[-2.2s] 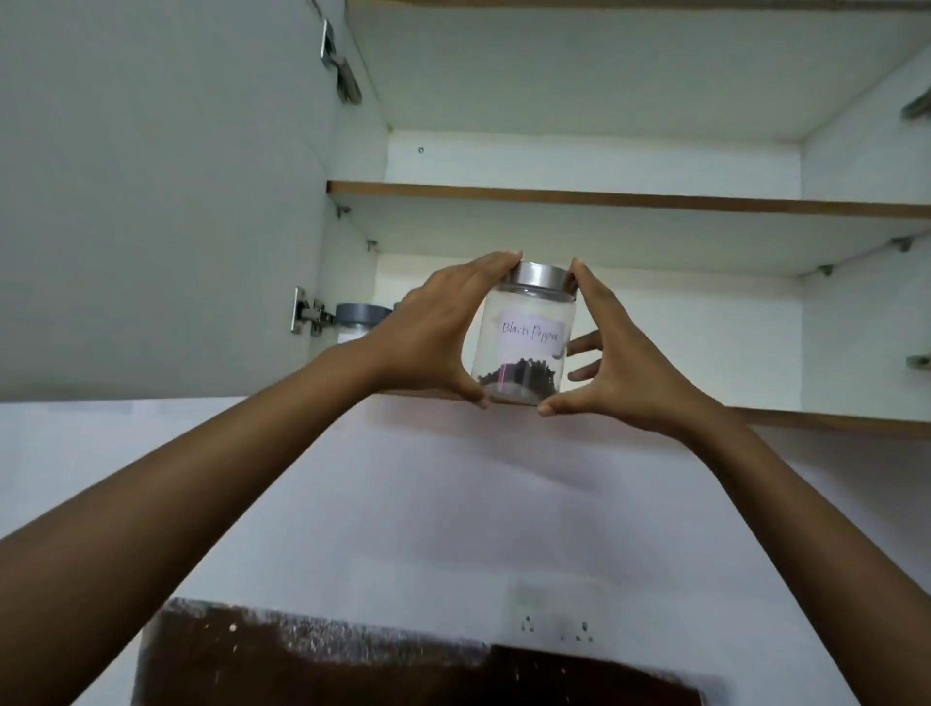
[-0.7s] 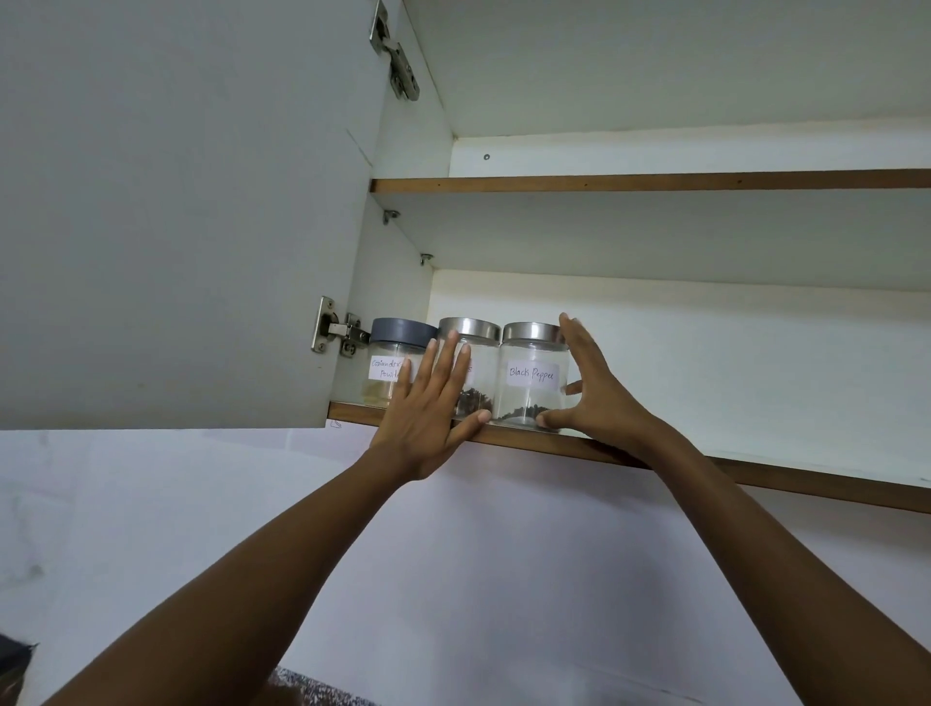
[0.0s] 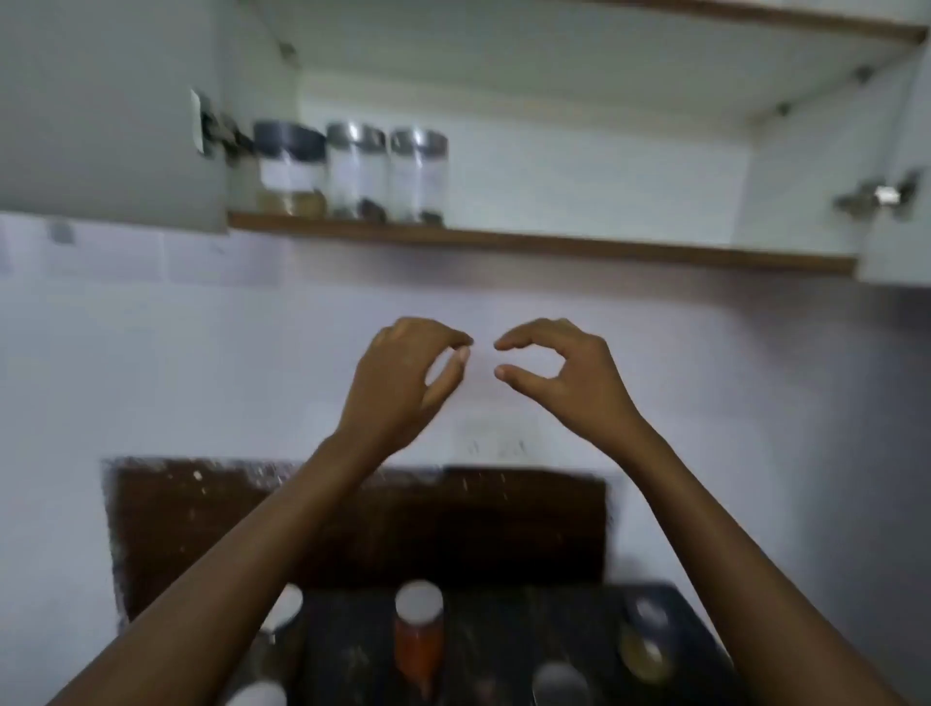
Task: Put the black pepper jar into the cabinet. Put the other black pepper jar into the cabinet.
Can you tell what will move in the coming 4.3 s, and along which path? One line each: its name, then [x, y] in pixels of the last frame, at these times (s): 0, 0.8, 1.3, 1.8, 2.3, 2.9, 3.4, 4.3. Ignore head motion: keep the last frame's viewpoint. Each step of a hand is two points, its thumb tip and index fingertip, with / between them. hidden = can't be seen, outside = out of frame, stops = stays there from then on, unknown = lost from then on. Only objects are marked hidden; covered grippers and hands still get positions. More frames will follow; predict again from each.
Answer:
black pepper jar with grey lid: [561, 687] [561, 687] outside outside outside outside outside outside
left hand: [462, 347]/[465, 346] outside outside outside outside/[731, 675] outside/[632, 602] outside/[621, 597] outside/[603, 612]
right hand: [494, 370]/[492, 349] outside outside outside outside/[751, 693] outside/[723, 620] outside/[713, 614] outside/[712, 627]

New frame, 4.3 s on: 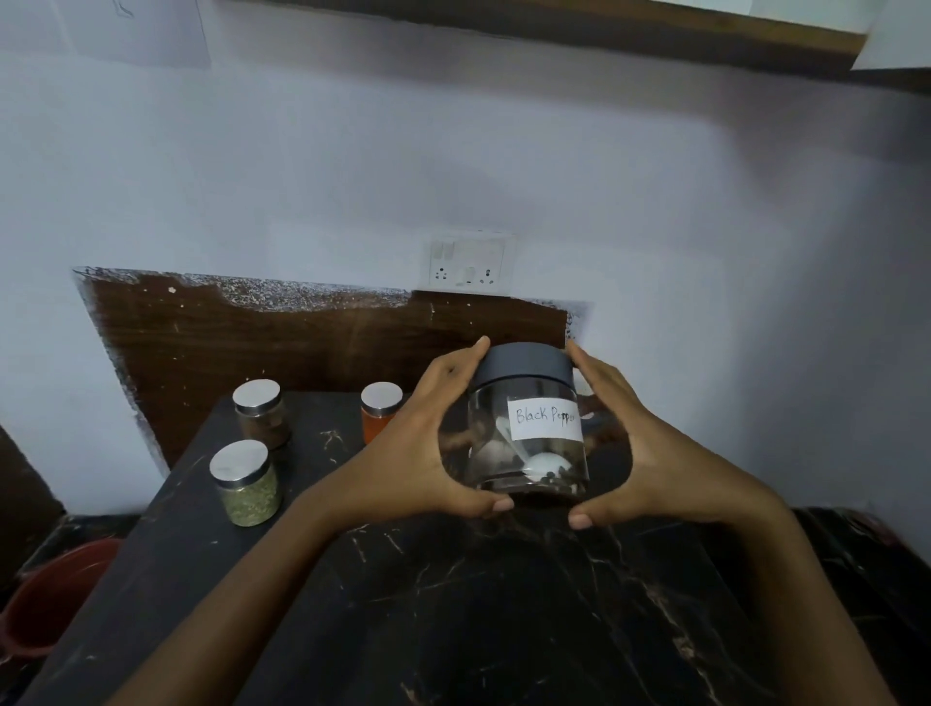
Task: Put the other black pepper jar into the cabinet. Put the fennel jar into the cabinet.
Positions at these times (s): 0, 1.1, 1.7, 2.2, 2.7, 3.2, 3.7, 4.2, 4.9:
black pepper jar with grey lid: [527, 421] [449, 64] outside outside outside outside stops
fennel jar with steel lid: [246, 483] [246, 483] [246, 483] [246, 483] [246, 483] [246, 483] [246, 483] [246, 483] [270, 432]
left hand: [510, 500]/[488, 337] [423, 160]/outside outside outside outside outside [294, 247]/[308, 248] [205, 467]/[209, 425] [242, 450]/[228, 377]
right hand: [558, 519]/[569, 340] [473, 186]/outside outside outside outside outside [333, 242]/[330, 245] [257, 470]/[254, 442] [258, 416]/[272, 385]

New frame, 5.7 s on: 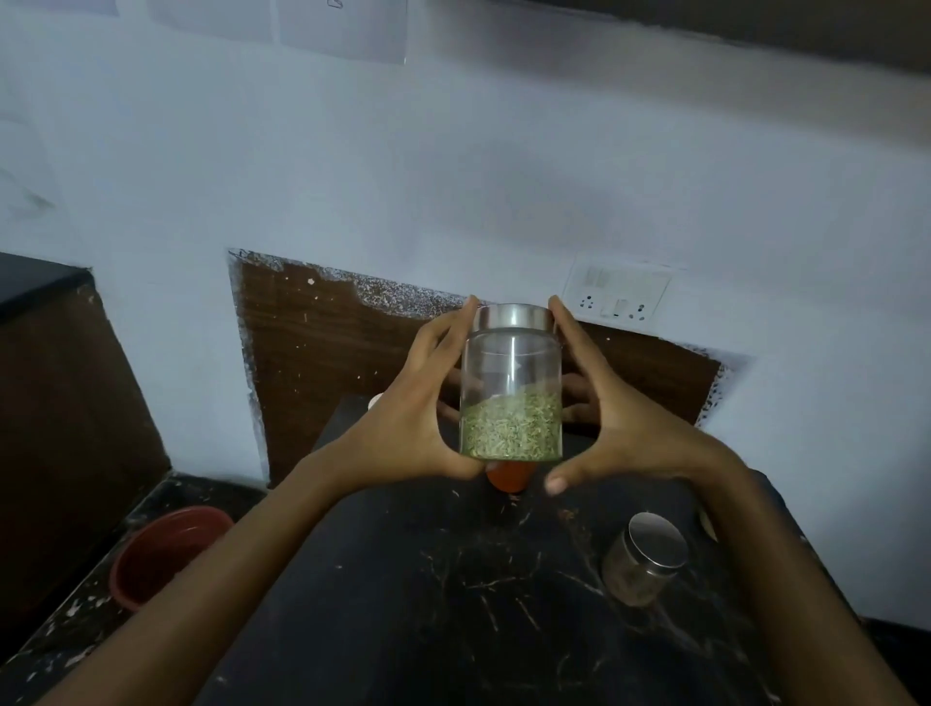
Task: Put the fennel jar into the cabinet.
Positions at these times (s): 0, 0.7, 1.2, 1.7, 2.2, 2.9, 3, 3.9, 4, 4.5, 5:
fennel jar with steel lid: [512, 383] [530, 401] [554, 405] [570, 404] [594, 407] outside outside outside outside outside outside
left hand: [491, 466]/[473, 298] [515, 494]/[497, 314] [536, 506]/[506, 314] [555, 498]/[529, 315] [558, 506]/[555, 307] [808, 262]/[885, 2] [856, 198]/outside outside outside outside outside
right hand: [541, 487]/[547, 305] [546, 503]/[553, 312] [573, 515]/[580, 313] [605, 511]/[604, 314] [608, 513]/[628, 309] [880, 279]/outside [921, 216]/outside outside outside outside outside

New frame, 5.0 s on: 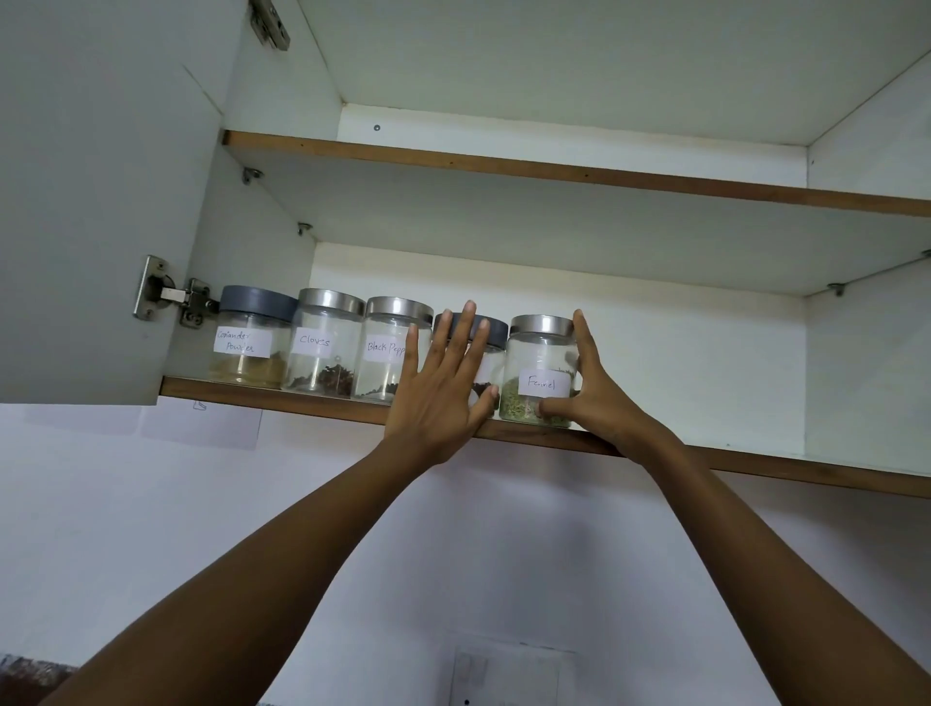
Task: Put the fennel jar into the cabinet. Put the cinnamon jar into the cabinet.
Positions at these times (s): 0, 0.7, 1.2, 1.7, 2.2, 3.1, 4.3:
left hand: [494, 382]/[479, 317] outside outside outside outside outside outside
right hand: [531, 406]/[571, 311] outside outside outside outside outside outside

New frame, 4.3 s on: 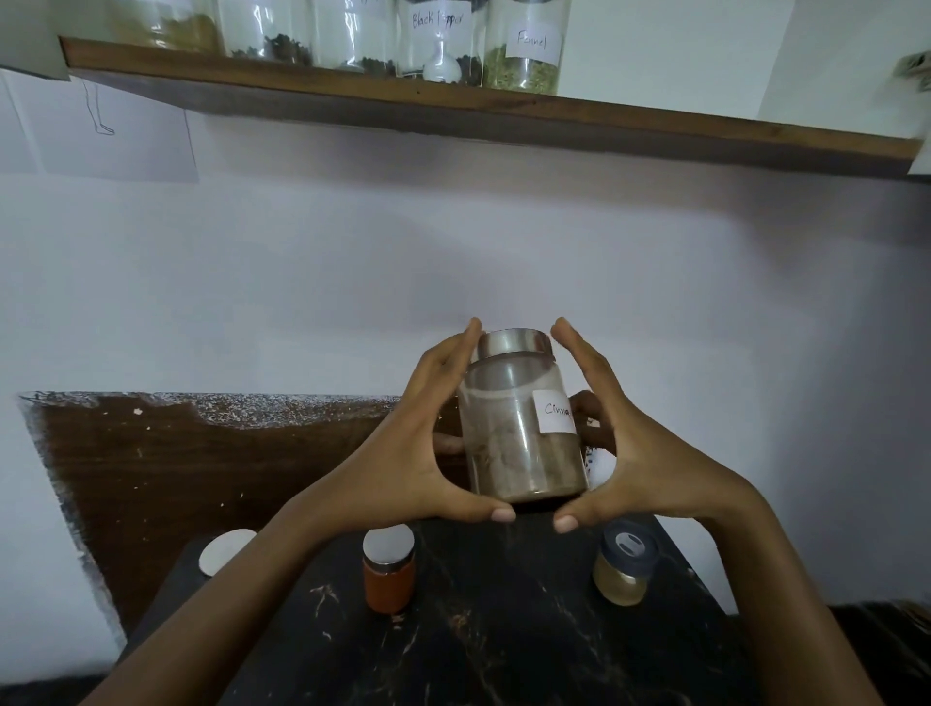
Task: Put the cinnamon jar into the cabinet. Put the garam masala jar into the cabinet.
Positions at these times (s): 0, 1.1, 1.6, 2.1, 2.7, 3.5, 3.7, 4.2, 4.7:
cinnamon jar with steel lid: [522, 418] [544, 411] [629, 205] outside [618, 32] [604, 41] stops
left hand: [521, 511]/[485, 313] [517, 511]/[499, 317] [589, 307]/[617, 79] [616, 67]/outside [600, 84]/outside [583, 84]/outside [588, 169]/[601, 127] [598, 452]/[602, 454] [629, 589]/[614, 529]
right hand: [548, 527]/[556, 324] [576, 520]/[584, 317] [636, 328]/[689, 92] [648, 77]/outside [623, 113]/outside [643, 86]/outside [677, 192]/[677, 158] [653, 478]/[642, 468] [630, 580]/[639, 534]

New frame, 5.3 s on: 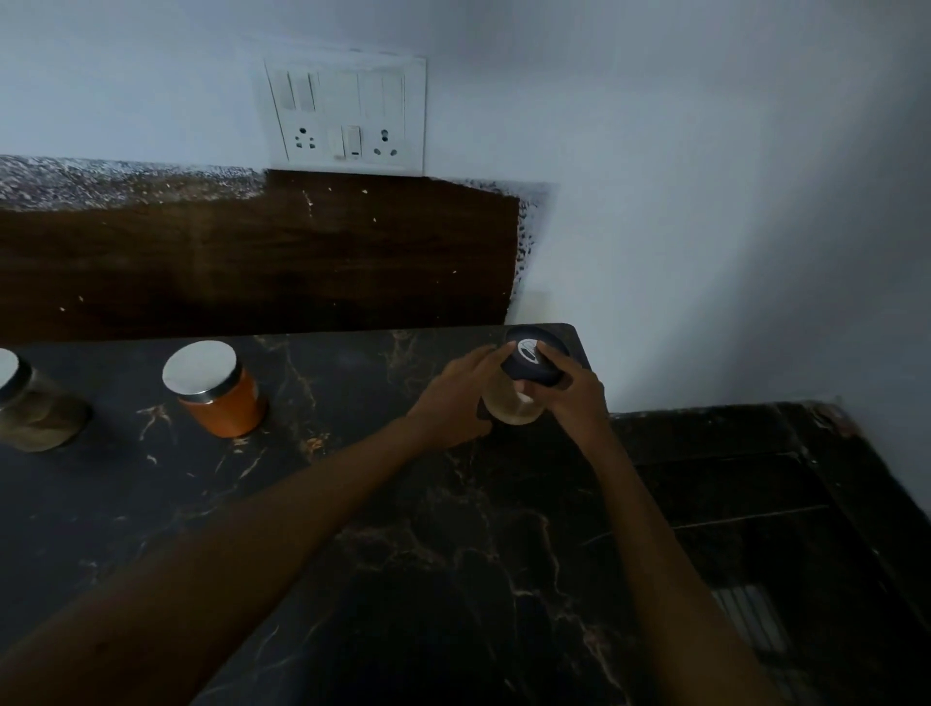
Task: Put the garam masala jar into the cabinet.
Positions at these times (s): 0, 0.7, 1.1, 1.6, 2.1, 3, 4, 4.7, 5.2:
garam masala jar with grey lid: [522, 377] [436, 295] hidden hidden hidden hidden hidden hidden hidden
left hand: [496, 424]/[506, 336] [432, 384]/[447, 63] unknown
right hand: [515, 380]/[543, 341] [491, 212]/[487, 140] unknown

